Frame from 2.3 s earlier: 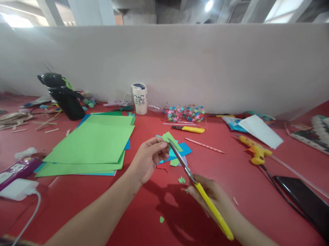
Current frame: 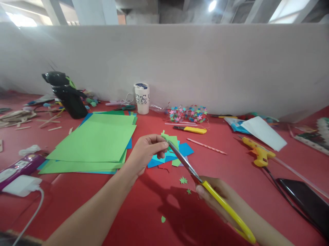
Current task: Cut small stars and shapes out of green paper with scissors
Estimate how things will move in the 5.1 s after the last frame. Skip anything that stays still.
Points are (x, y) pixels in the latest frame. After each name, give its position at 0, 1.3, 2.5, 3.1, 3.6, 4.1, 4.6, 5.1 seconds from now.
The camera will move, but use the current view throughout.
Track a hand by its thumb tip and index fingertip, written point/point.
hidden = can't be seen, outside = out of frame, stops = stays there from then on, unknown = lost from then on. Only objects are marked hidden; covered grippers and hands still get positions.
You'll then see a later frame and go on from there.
left hand: (169, 144)/(166, 148) (168, 143)/(166, 147) (165, 137)/(163, 141) (166, 140)/(164, 144) (165, 138)/(165, 136) (166, 139)/(164, 140) (165, 139)/(164, 142) (166, 139)/(164, 144)
right hand: (194, 181)/(205, 198) (191, 183)/(206, 198) (195, 184)/(207, 199) (198, 182)/(207, 196) (191, 185)/(205, 198) (193, 183)/(205, 197) (198, 183)/(206, 197) (202, 185)/(206, 200)

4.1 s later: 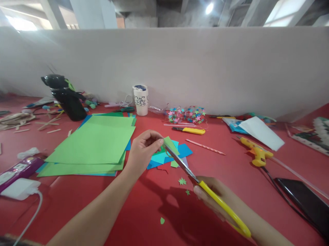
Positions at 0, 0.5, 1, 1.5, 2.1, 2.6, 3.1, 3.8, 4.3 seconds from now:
left hand: (164, 140)/(162, 141) (164, 141)/(162, 143) (165, 140)/(163, 145) (166, 143)/(164, 146) (169, 146)/(167, 149) (167, 147)/(163, 150) (167, 147)/(163, 149) stops
right hand: (191, 183)/(203, 197) (196, 183)/(205, 198) (200, 186)/(204, 201) (196, 184)/(203, 196) (189, 184)/(202, 196) (193, 186)/(206, 197) (193, 184)/(204, 198) (195, 184)/(208, 196) (193, 182)/(200, 196)

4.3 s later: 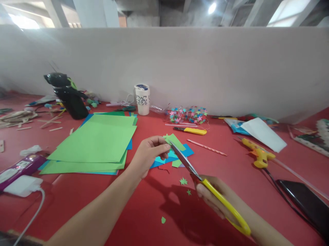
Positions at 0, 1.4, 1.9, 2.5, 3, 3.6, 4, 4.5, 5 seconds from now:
left hand: (171, 145)/(167, 148) (166, 140)/(164, 145) stops
right hand: (195, 182)/(202, 196) (201, 186)/(207, 199) (198, 184)/(202, 198) (200, 185)/(203, 199) (199, 183)/(202, 198) (197, 183)/(204, 198) (196, 183)/(202, 198) (192, 183)/(201, 197) (190, 182)/(203, 196)

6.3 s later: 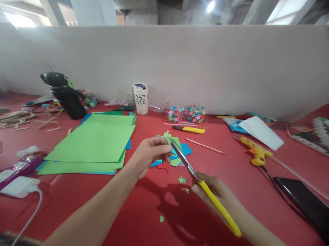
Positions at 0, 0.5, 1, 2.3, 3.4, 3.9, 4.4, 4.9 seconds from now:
small light green paper with star cutouts: (171, 142) (169, 133) (169, 134) (166, 137) (169, 139) (171, 142) stops
left hand: (172, 147)/(168, 150) (169, 143)/(166, 144) (167, 145)/(164, 147) (164, 148)/(161, 150) (167, 144)/(165, 146) stops
right hand: (187, 185)/(200, 194) (188, 185)/(200, 196) (198, 190)/(202, 198) (198, 189)/(211, 199) (195, 183)/(206, 194) (199, 183)/(203, 198) (195, 183)/(205, 197) (194, 184)/(204, 197)

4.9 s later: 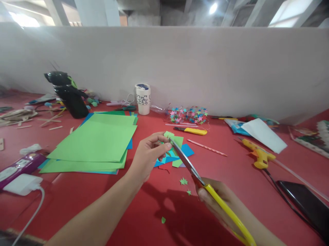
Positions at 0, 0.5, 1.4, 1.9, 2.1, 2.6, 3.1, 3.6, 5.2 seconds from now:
yellow-handled scissors: (207, 187) (207, 187) (225, 160) (227, 151) (227, 151) (222, 151) (210, 159) (207, 158) (211, 158)
small light green paper with star cutouts: (173, 143) (173, 144) (199, 167) (205, 155) (204, 155) (200, 156) (189, 174) (170, 215) hidden
left hand: (172, 145)/(168, 145) (172, 144)/(169, 147) (191, 173)/(188, 176) (181, 179)/(180, 184) (180, 174)/(179, 177) (194, 185)/(201, 184) (193, 172)/(189, 164) (173, 238)/(179, 197) (161, 150)/(161, 142)
right hand: (197, 186)/(207, 200) (195, 184)/(205, 198) (205, 166)/(216, 178) (209, 150)/(205, 148) (209, 151)/(205, 148) (205, 151)/(201, 148) (192, 165)/(186, 163) (193, 163)/(188, 160) (197, 160)/(194, 166)

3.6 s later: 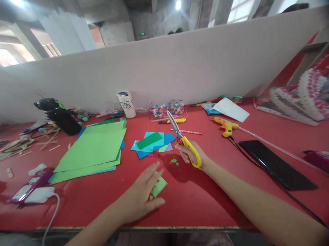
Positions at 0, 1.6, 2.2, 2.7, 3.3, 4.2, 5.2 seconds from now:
yellow-handled scissors: (183, 139) (186, 138) (195, 134) (193, 137) (181, 151) (180, 150) (180, 158)
dark green paper strip: (149, 141) (153, 138) (169, 145) (164, 145) (148, 131) (150, 129) (146, 133)
left hand: (162, 199)/(164, 172) (148, 143)/(147, 136) (163, 151)/(163, 153) (159, 147)/(159, 152) (146, 137)/(148, 144) (147, 137)/(148, 143) (145, 137)/(145, 144)
right hand: (173, 145)/(170, 145) (176, 143)/(175, 148) (181, 140)/(191, 147) (182, 141)/(189, 152) (172, 154)/(181, 162) (171, 151)/(181, 163) (171, 162)/(183, 167)

